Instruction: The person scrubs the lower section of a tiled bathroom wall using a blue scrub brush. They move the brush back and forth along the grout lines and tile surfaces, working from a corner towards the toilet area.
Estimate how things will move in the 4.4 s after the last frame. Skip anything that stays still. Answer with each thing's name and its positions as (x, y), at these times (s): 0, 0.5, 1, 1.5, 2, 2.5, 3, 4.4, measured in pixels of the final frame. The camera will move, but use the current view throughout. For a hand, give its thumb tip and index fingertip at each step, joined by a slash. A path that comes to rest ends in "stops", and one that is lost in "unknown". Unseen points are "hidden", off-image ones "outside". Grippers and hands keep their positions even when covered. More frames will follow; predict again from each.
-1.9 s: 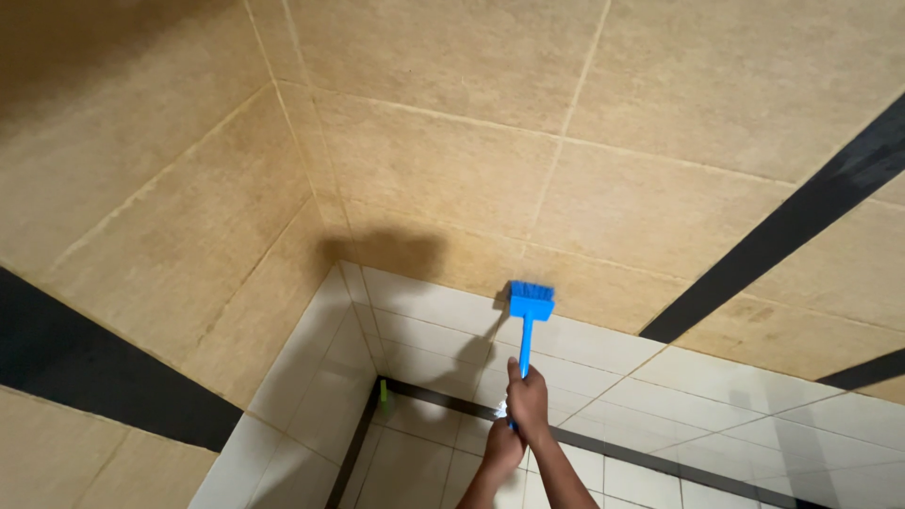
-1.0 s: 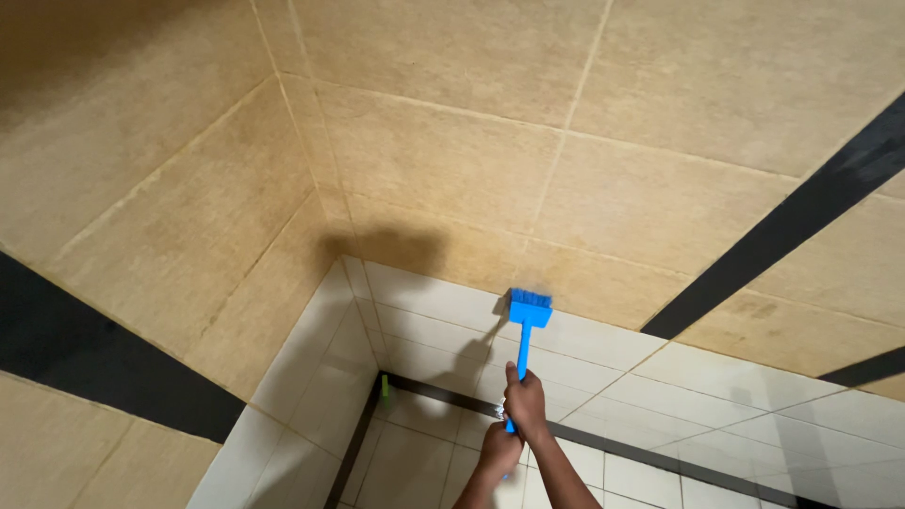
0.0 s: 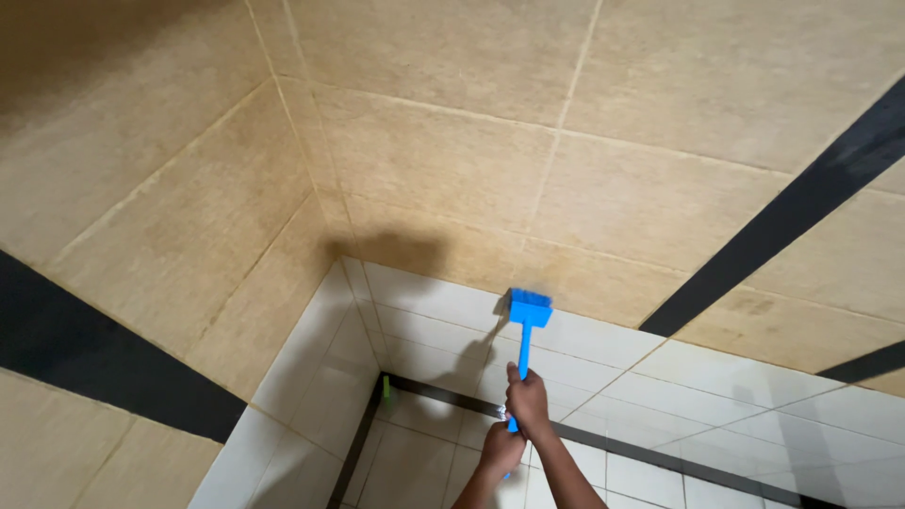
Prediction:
blue long-handled scrub brush: (525, 346) (544, 333) (547, 350) (552, 342) (549, 349) (561, 345) (564, 358) (588, 363)
left hand: (527, 427)/(526, 439) (542, 417)/(537, 424) (545, 430)/(541, 444) (550, 426)/(548, 429) (549, 431)/(546, 447) (564, 429)/(559, 444) (569, 439)/(566, 450) (589, 455)/(583, 463)
right hand: (510, 363)/(510, 383) (529, 351)/(528, 375) (532, 367)/(531, 390) (538, 357)/(538, 383) (538, 365)/(539, 390) (551, 362)/(549, 387) (557, 374)/(555, 399) (583, 380)/(576, 405)

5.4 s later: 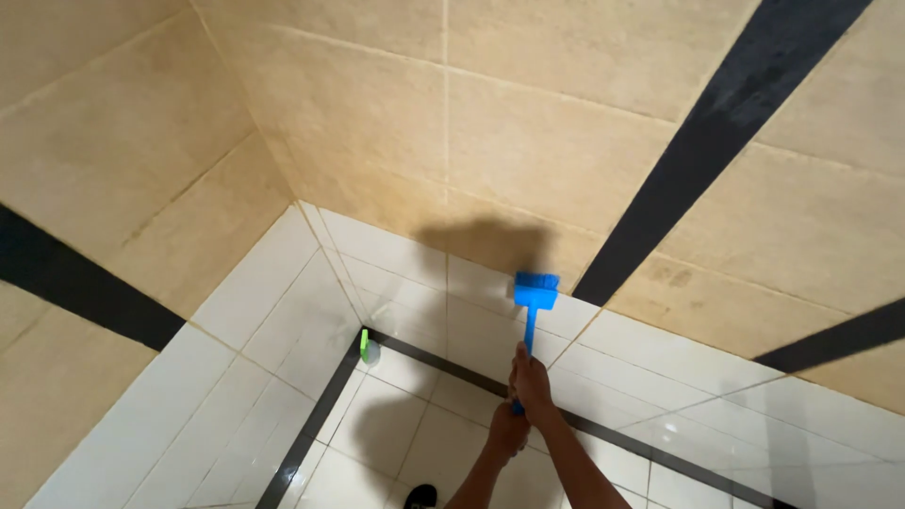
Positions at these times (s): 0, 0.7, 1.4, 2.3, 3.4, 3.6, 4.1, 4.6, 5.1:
blue long-handled scrub brush: (530, 328) (531, 317) (529, 324) (528, 319) (527, 310) (528, 301) (527, 312) (528, 289) (526, 295)
left hand: (534, 405)/(527, 420) (529, 398)/(526, 395) (524, 398)/(518, 416) (526, 395)/(523, 386) (523, 387)/(522, 387) (525, 382)/(522, 390) (524, 390)/(522, 394) (525, 370)/(520, 377) (523, 375)/(521, 379)
right hand: (520, 343)/(514, 370) (517, 329)/(513, 358) (516, 334)/(510, 361) (514, 330)/(507, 357) (511, 322)/(505, 349) (510, 315)/(505, 343) (512, 323)/(506, 349) (511, 303)/(505, 330) (509, 308)/(504, 336)

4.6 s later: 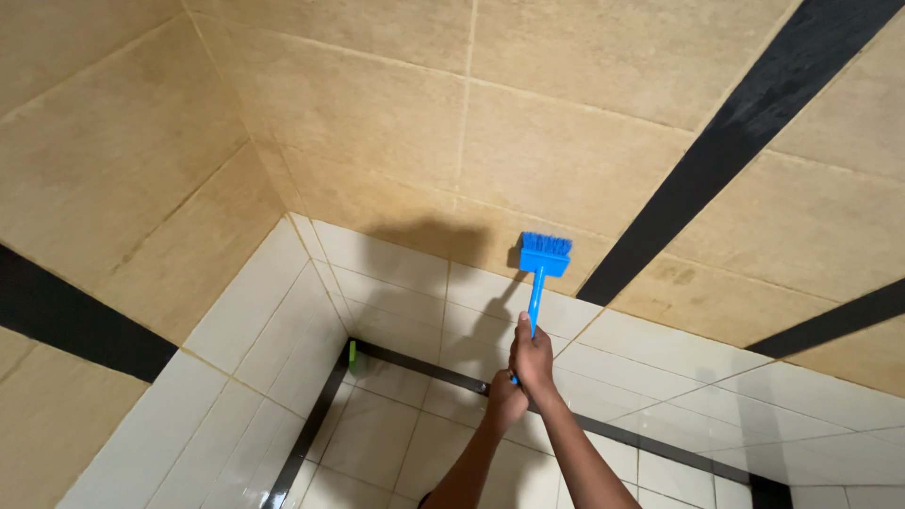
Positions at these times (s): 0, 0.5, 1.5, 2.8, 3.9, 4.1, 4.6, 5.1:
blue long-handled scrub brush: (536, 297) (534, 303) (537, 315) (567, 300) (559, 325) (562, 322) (555, 329) (562, 319)
left hand: (534, 378)/(529, 384) (533, 383)/(529, 387) (537, 393)/(533, 396) (559, 383)/(554, 387) (558, 408)/(553, 393) (561, 404)/(556, 383) (554, 410)/(550, 406) (562, 396)/(551, 360)
right hand: (524, 314)/(520, 341) (523, 319)/(519, 347) (527, 329)/(523, 357) (558, 315)/(551, 344) (549, 342)/(546, 371) (552, 338)/(550, 369) (547, 343)/(544, 374) (555, 334)/(549, 367)

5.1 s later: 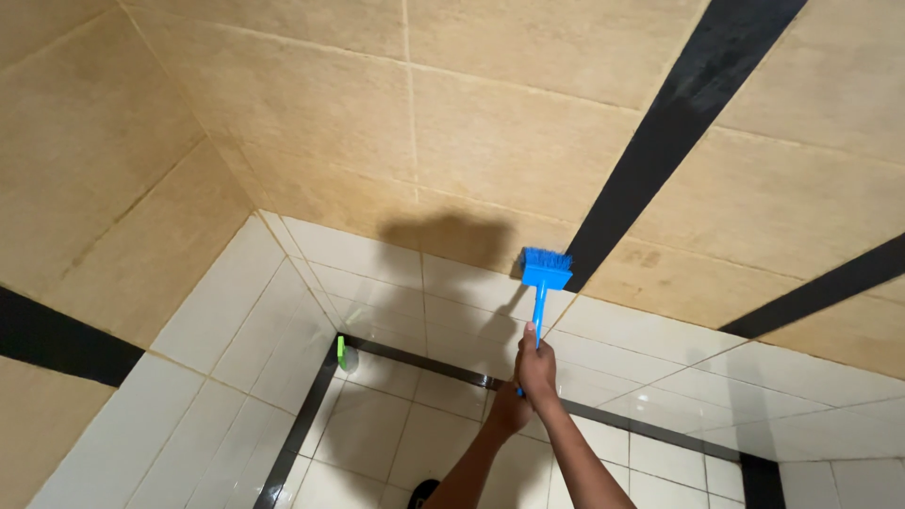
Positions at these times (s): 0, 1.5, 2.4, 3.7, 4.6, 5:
blue long-handled scrub brush: (539, 308) (549, 323) (556, 312) (572, 315) (555, 318) (559, 317)
left hand: (542, 386)/(530, 350) (551, 404)/(544, 412) (562, 391)/(553, 400) (569, 402)/(565, 410) (560, 402)/(553, 403) (561, 408)/(551, 414)
right hand: (531, 324)/(525, 358) (541, 340)/(537, 372) (552, 330)/(547, 359) (566, 329)/(549, 354) (554, 335)/(542, 360) (557, 333)/(547, 363)

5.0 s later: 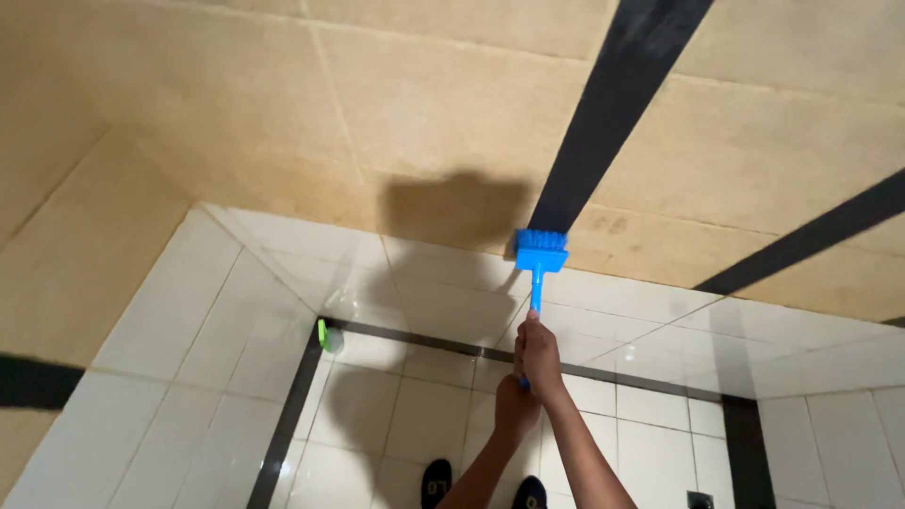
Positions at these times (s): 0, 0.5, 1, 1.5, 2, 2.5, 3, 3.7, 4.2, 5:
blue long-handled scrub brush: (536, 294) (535, 295) (536, 292) (543, 282) (537, 295) (558, 290) (570, 293) (575, 296) (586, 286) (572, 301)
left hand: (545, 384)/(536, 390) (537, 382)/(533, 391) (537, 380)/(533, 386) (542, 371)/(538, 373) (536, 378)/(533, 374) (556, 377)/(552, 376) (571, 377)/(564, 369) (576, 379)/(570, 372) (580, 374)/(570, 373) (575, 388)/(569, 395)
right hand: (535, 312)/(528, 344) (533, 313)/(523, 343) (532, 309)/(520, 338) (539, 300)/(530, 335) (534, 311)/(524, 344) (554, 308)/(548, 343) (570, 312)/(566, 347) (576, 315)/(572, 349) (588, 306)/(577, 339) (571, 318)/(560, 346)

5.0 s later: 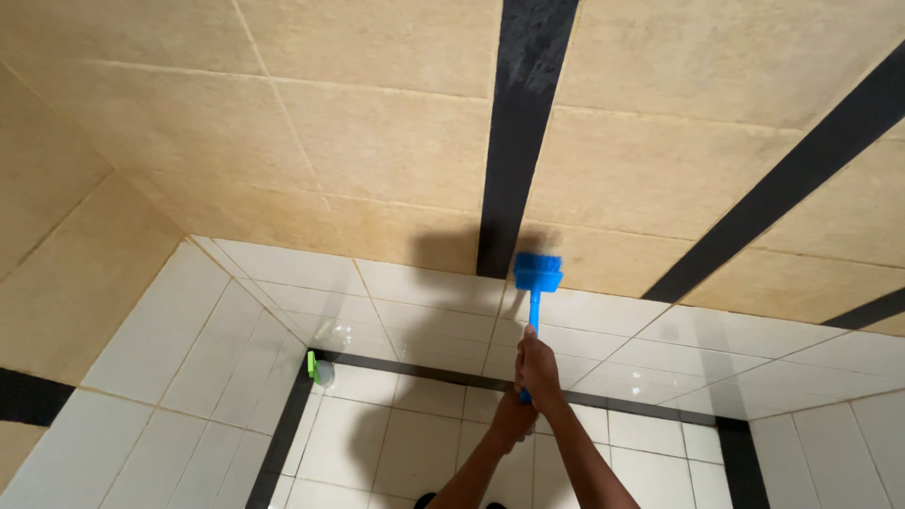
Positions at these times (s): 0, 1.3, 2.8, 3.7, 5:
blue long-handled scrub brush: (534, 312) (533, 314) (525, 327) (524, 329) (556, 321)
left hand: (542, 398)/(536, 405) (544, 399)/(539, 408) (536, 417)/(533, 426) (539, 418)/(534, 426) (570, 411)/(565, 418)
right hand: (530, 326)/(520, 354) (528, 330)/(518, 355) (520, 338)/(513, 367) (518, 341)/(514, 371) (555, 337)/(545, 364)

